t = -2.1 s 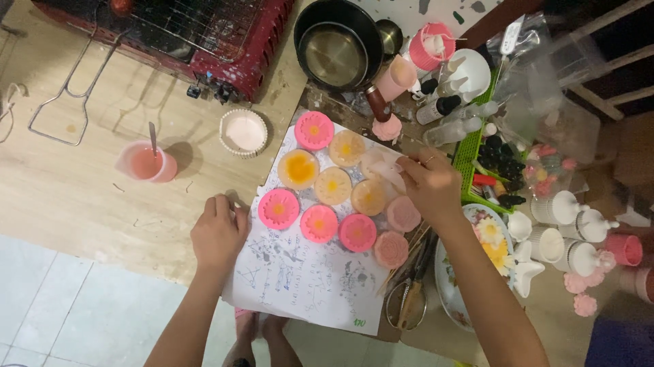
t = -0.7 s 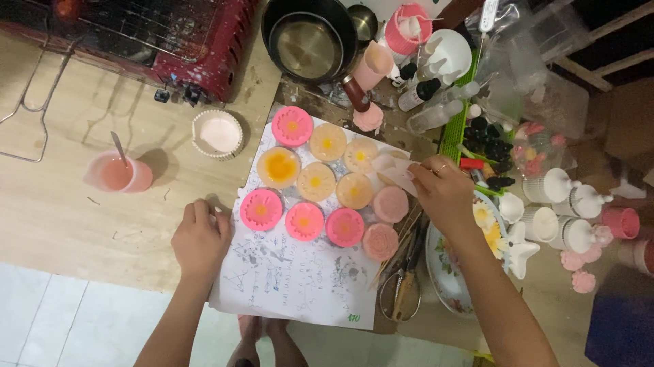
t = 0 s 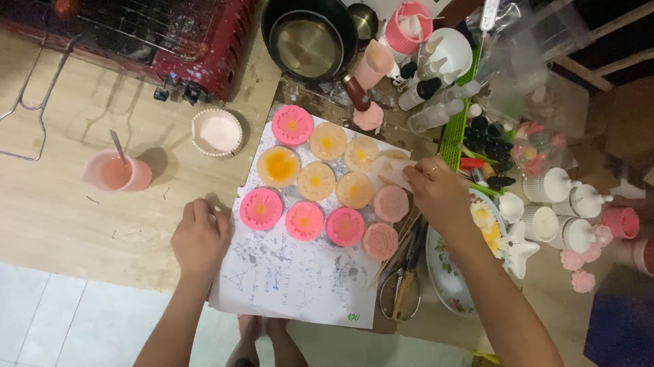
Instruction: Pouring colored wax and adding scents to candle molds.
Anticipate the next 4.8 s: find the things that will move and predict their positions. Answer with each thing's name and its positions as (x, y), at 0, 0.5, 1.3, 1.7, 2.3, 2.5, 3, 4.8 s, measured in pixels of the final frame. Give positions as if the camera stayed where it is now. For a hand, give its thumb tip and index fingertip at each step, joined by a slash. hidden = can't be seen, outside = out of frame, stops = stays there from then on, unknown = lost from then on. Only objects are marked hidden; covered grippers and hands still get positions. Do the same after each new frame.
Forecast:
small translucent pouring cup: (393, 171) (392, 170) (389, 169) (391, 169) (416, 194) (442, 205) (540, 249) hidden
black saucepan with brown handle: (310, 37) (310, 37) (310, 37) (310, 37) (310, 37) (310, 37) (310, 37) (296, 48)
right hand: (412, 180)/(407, 172) (412, 180)/(405, 171) (409, 184)/(402, 172) (409, 184)/(403, 171) (451, 212)/(455, 198) (485, 223)/(486, 213) (565, 278)/(575, 288) (321, 120)/(334, 112)

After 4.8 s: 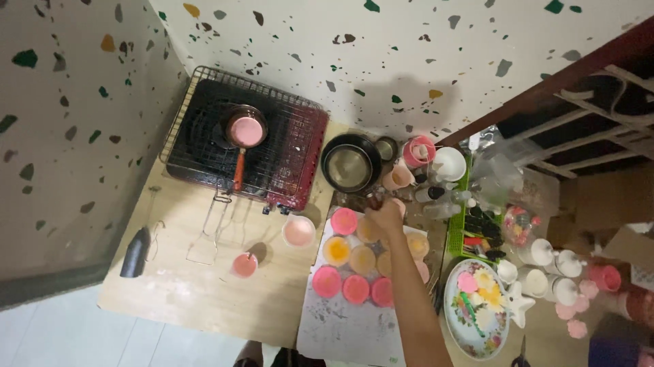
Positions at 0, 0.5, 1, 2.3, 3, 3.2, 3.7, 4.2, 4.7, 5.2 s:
black saucepan with brown handle: (350, 163) (346, 161) (354, 185) (333, 200) (352, 184) (360, 177) (350, 188) (338, 200) (332, 205) (333, 204)
right hand: (367, 208)/(377, 202) (359, 211)/(361, 211) (376, 237)/(378, 233) (355, 249)/(359, 247) (370, 233)/(372, 230) (377, 225)/(379, 223) (371, 237)/(374, 236) (363, 245)/(367, 242) stops

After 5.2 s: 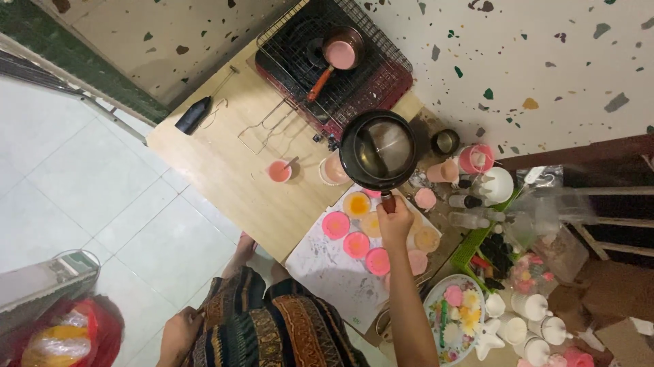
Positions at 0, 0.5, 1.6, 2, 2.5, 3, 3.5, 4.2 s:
black saucepan with brown handle: (378, 150) (377, 150) (380, 149) (379, 150) (396, 142) (415, 149) (408, 150) (400, 146)
right hand: (381, 204)/(388, 204) (380, 204)/(387, 202) (381, 203)/(390, 205) (382, 204)/(389, 202) (389, 200)/(392, 201) (409, 193)/(414, 196) (409, 194)/(418, 190) (337, 196)/(355, 180)

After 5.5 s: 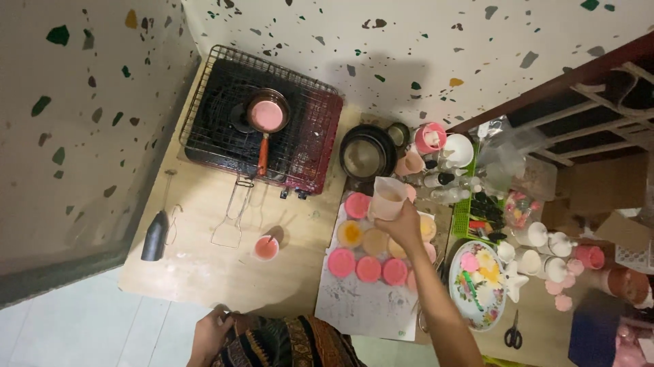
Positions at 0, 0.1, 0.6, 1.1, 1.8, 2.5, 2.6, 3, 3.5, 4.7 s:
wide whitish measuring cup: (387, 199) (391, 195) (393, 187) (390, 184) (391, 184) (359, 199) (337, 212) (311, 217) (326, 206) (391, 181)
left hand: (232, 317)/(226, 313) (232, 315)/(227, 310) (234, 314)/(227, 313) (231, 314)/(226, 313) (228, 324)/(220, 323) (221, 330)/(212, 330) (220, 331)/(211, 330) (215, 336)/(206, 336) (215, 337)/(206, 337) (220, 333)/(212, 334)
right hand: (376, 218)/(391, 194) (380, 217)/(396, 194) (386, 209)/(398, 185) (385, 207)/(399, 181) (385, 202)/(399, 178) (342, 213)/(362, 191) (323, 224)/(346, 198) (298, 230)/(318, 206) (312, 223)/(334, 197) (383, 201)/(401, 170)

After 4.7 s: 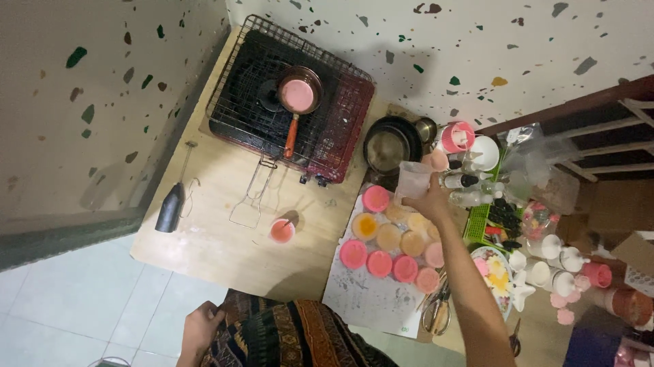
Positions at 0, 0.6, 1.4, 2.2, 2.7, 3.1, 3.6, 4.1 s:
wide whitish measuring cup: (413, 180) (329, 215) stops
clear fragrance bottle: (469, 198) (469, 198) (469, 198) (469, 198) (476, 233) (411, 316) (383, 329) (342, 282)
crumpled white tissue: hidden hidden hidden (321, 280) (321, 263) stops
left hand: (223, 312)/(215, 312) (218, 311)/(210, 312) (223, 303)/(215, 304) (319, 277)/(320, 267) (401, 299)/(396, 276) (422, 339)/(420, 307) (385, 344)/(392, 318) (370, 304)/(358, 276)
right hand: (403, 201)/(426, 171) (317, 230)/(340, 201) (351, 246)/(354, 241) (467, 225)/(471, 224) (475, 237)/(487, 230) (440, 319)/(443, 312) (415, 350)/(415, 329) (424, 295)/(430, 287)

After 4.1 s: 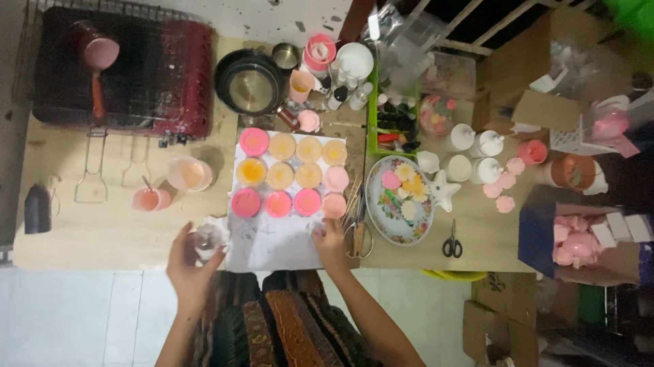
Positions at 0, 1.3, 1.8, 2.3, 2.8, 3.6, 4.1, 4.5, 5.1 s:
clear fragrance bottle: (205, 242) (163, 233) (155, 214) (152, 216) (153, 216) (132, 214) (134, 217) (145, 217) (188, 239)
small white bottle cap: hidden (224, 171) (225, 180) (169, 209) (171, 209) (221, 181) (206, 190) hidden hidden
left hand: (223, 253)/(198, 229) (158, 251)/(130, 238) (143, 236)/(115, 217) (137, 240)/(112, 217) (137, 238)/(112, 216) (113, 236)/(89, 216) (119, 238)/(96, 218) (137, 235)/(112, 214) (201, 242)/(179, 228)
right hand: (322, 230)/(326, 220) (227, 171)/(224, 166) (226, 179)/(224, 179) (172, 207)/(169, 201) (170, 209)/(172, 203) (225, 182)/(226, 176) (210, 191)/(211, 185) (216, 199)/(212, 192) (434, 123)/(436, 127)

